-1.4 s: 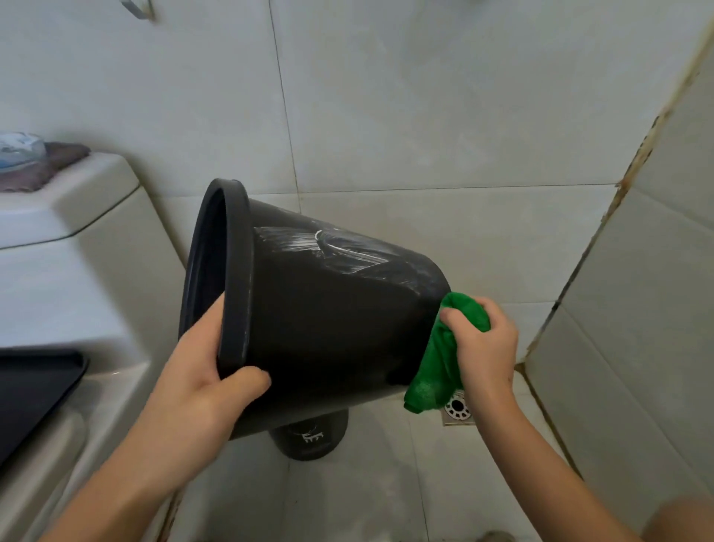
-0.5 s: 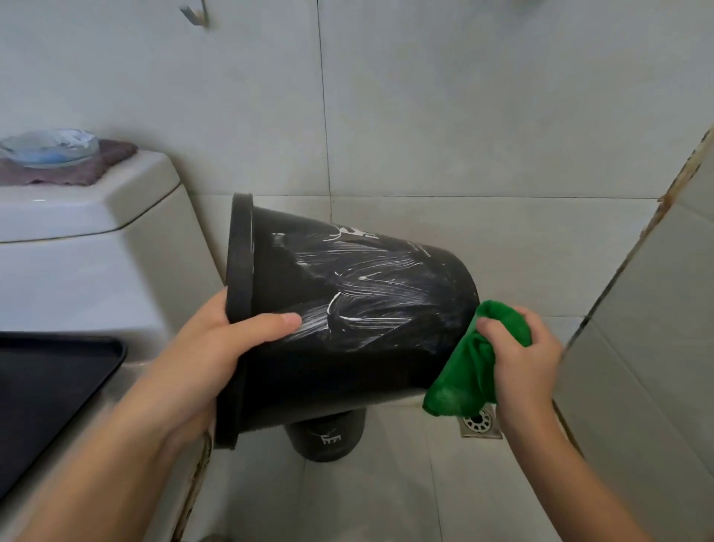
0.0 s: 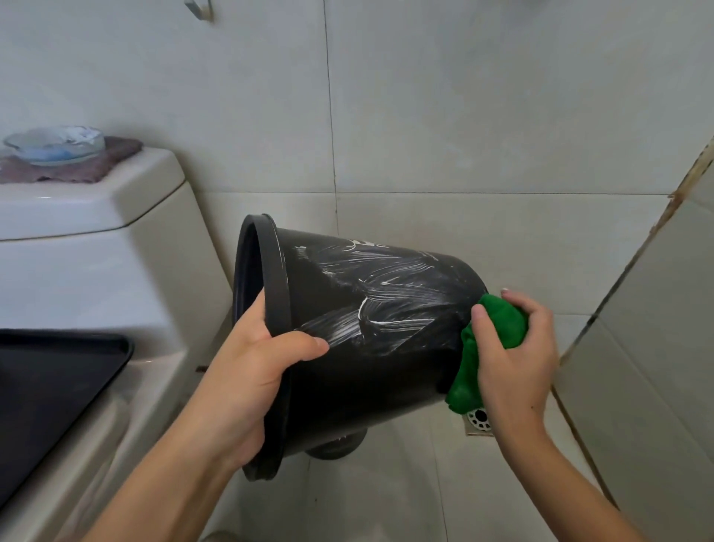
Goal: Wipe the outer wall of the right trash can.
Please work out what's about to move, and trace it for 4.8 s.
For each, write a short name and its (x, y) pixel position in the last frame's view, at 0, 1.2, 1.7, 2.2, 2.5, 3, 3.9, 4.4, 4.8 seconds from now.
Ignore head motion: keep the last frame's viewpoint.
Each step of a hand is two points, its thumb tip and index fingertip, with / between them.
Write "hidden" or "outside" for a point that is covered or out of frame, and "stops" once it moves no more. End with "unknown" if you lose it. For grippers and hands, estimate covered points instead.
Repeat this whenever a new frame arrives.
black trash can with deer logo: (355, 335) (390, 371) (382, 363) (374, 368) (375, 366) (371, 359) (400, 329) (386, 335) (370, 320)
green cloth: (480, 346) (453, 318) (456, 316) (434, 320) (434, 325) (465, 314) (439, 347) (438, 340) (500, 308)
left hand: (325, 351)/(346, 290) (350, 380)/(377, 324) (340, 359)/(351, 311) (325, 367)/(346, 311) (341, 373)/(356, 315) (335, 378)/(359, 315) (362, 403)/(368, 318) (347, 384)/(359, 316) (345, 392)/(352, 308)
right hand: (476, 301)/(504, 290) (422, 309)/(450, 248) (479, 291)/(461, 267) (407, 344)/(414, 285) (421, 323)/(439, 279) (458, 317)/(468, 261) (411, 358)/(416, 309) (397, 344)/(419, 282) (488, 295)/(506, 261)

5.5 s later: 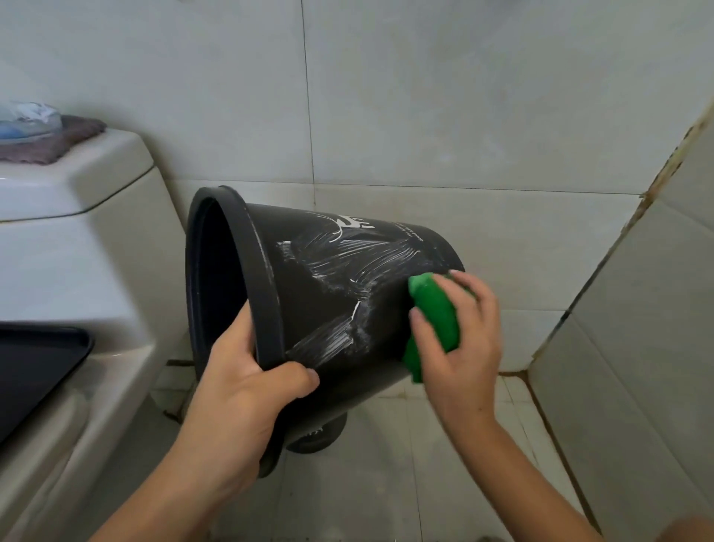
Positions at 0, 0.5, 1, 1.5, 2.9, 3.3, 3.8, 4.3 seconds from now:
black trash can with deer logo: (320, 318) (316, 340) (327, 347) (344, 349) (356, 340) (343, 340) (340, 323) (311, 329)
green cloth: (433, 322) (387, 352) (366, 374) (357, 386) (412, 355) (419, 352) (447, 338) (424, 307)
left hand: (329, 395)/(340, 316) (356, 329)/(368, 293) (336, 320)/(356, 300) (331, 330)/(360, 316) (354, 358)/(375, 309) (362, 366)/(390, 324) (344, 354)/(374, 302) (318, 316)/(334, 286)
right hand: (415, 305)/(433, 272) (381, 329)/(385, 299) (352, 368)/(352, 335) (340, 371)/(331, 346) (408, 326)/(406, 305) (414, 322)/(411, 305) (441, 322)/(460, 290) (391, 319)/(443, 272)

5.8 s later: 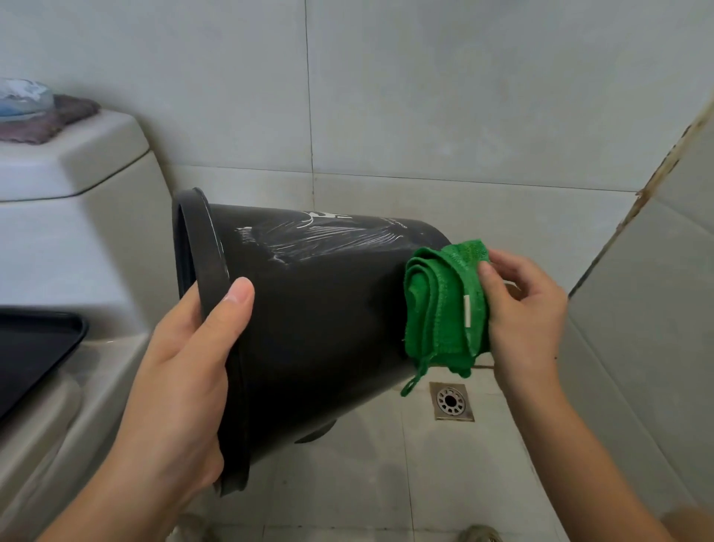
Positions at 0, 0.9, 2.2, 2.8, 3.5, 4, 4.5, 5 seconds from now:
black trash can with deer logo: (310, 326) (327, 333) (335, 284) (317, 291) (304, 324) (305, 320) (320, 313) (331, 319)
green cloth: (446, 310) (413, 315) (470, 299) (452, 312) (430, 330) (430, 324) (472, 305) (408, 341)
left hand: (246, 287)/(288, 259) (273, 296)/(314, 270) (329, 371)/(340, 276) (261, 264)/(285, 219) (275, 320)/(297, 272) (274, 306)/(288, 270) (276, 325)/(305, 286) (293, 334)/(300, 289)
right hand: (480, 261)/(480, 247) (426, 279)/(445, 238) (459, 260)/(494, 235) (453, 278)/(459, 260) (426, 297)/(447, 276) (423, 307)/(434, 273) (464, 273)/(467, 247) (371, 344)/(413, 285)

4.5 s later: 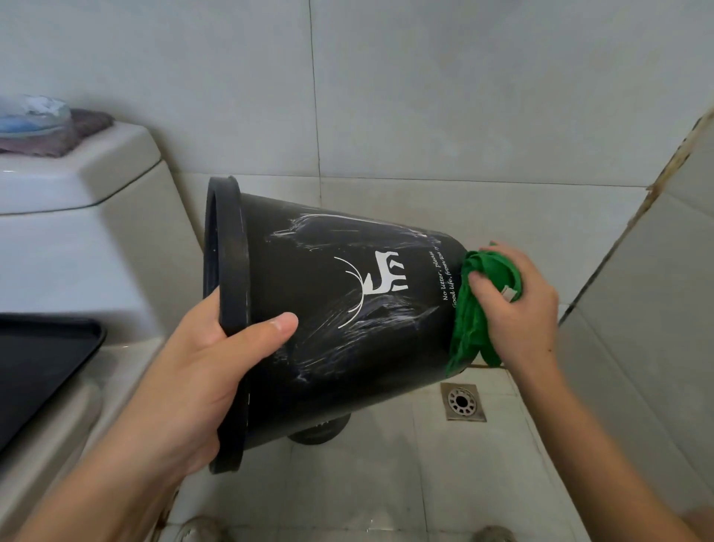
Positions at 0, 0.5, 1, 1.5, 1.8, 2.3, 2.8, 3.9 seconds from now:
black trash can with deer logo: (332, 315) (344, 320) (338, 320) (339, 328) (335, 332) (343, 338) (339, 336) (358, 341)
green cloth: (482, 304) (419, 340) (373, 350) (393, 347) (433, 329) (405, 343) (352, 426) (341, 418)
left hand: (291, 327)/(318, 288) (307, 335)/(313, 292) (321, 319)/(340, 283) (336, 320)/(360, 286) (340, 324)/(364, 295) (348, 320)/(371, 293) (303, 306)/(334, 288) (329, 311)/(363, 309)
right hand: (473, 273)/(475, 247) (383, 344)/(423, 285) (344, 343)/(388, 283) (366, 336)/(396, 284) (414, 306)/(429, 271) (385, 324)/(404, 277) (340, 415)/(329, 374) (293, 429)/(322, 345)

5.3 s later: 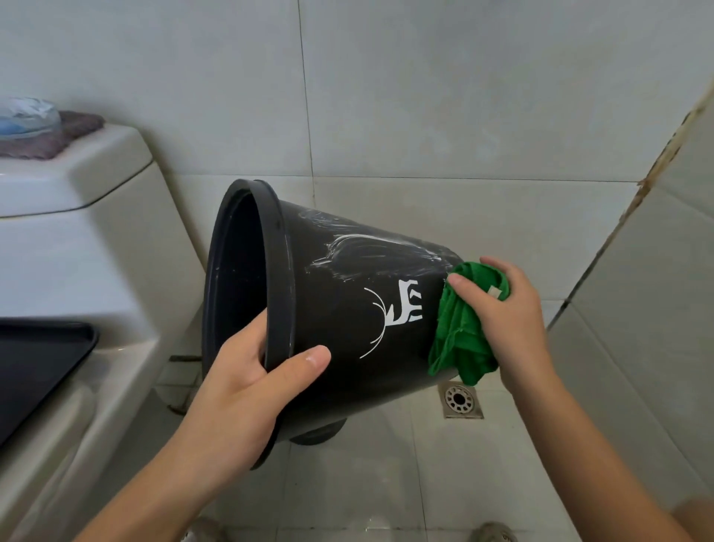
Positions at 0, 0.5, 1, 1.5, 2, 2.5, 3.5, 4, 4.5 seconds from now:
black trash can with deer logo: (337, 313) (336, 331) (318, 300) (324, 317) (322, 331) (325, 322) (339, 323) stops
green cloth: (464, 324) (444, 348) (435, 342) (463, 308) (419, 322) (358, 350) (432, 314) (388, 336) (398, 337)
left hand: (323, 365)/(347, 313) (282, 276)/(300, 291) (271, 286)/(275, 257) (280, 311)/(295, 278) (280, 340)/(299, 301) (340, 306)/(338, 282) (331, 305)/(349, 285) (346, 288)/(357, 283) (349, 295)/(360, 289)
right hand: (450, 273)/(475, 253) (439, 305)/(456, 284) (429, 302)/(448, 283) (452, 278)/(488, 245) (409, 299)/(431, 271) (340, 346)/(357, 304) (420, 296)/(429, 268) (373, 327)/(378, 295) (379, 325)/(384, 295)

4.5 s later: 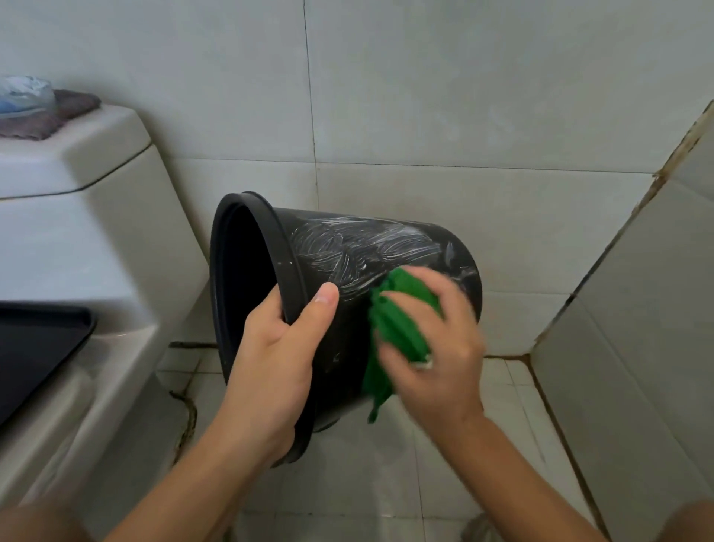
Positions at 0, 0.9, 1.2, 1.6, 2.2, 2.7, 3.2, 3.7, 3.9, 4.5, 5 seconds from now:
black trash can with deer logo: (343, 313) (342, 312) (353, 309) (329, 316) (320, 311) (322, 313) (321, 316) (340, 324) (334, 318) (334, 314) (339, 320)
green cloth: (399, 330) (394, 330) (354, 362) (457, 307) (428, 320) (425, 322) (423, 331) (402, 351) (474, 313) (452, 315) (453, 324)
left hand: (349, 285)/(360, 279) (317, 278)/(338, 258) (321, 284)/(343, 281) (321, 306)/(349, 287) (311, 306)/(341, 284) (316, 301)/(334, 273) (304, 300)/(334, 280) (317, 303)/(343, 292) (310, 313)/(339, 284) (323, 322)/(350, 290) (331, 326)/(360, 299)
right hand: (381, 317)/(386, 286) (377, 326)/(373, 290) (332, 360)/(328, 325) (451, 281)/(458, 260) (423, 299)/(426, 274) (417, 306)/(416, 276) (413, 318)/(413, 284) (388, 353)/(387, 309) (468, 282)/(474, 260) (447, 293)/(451, 268) (449, 301)/(453, 275)

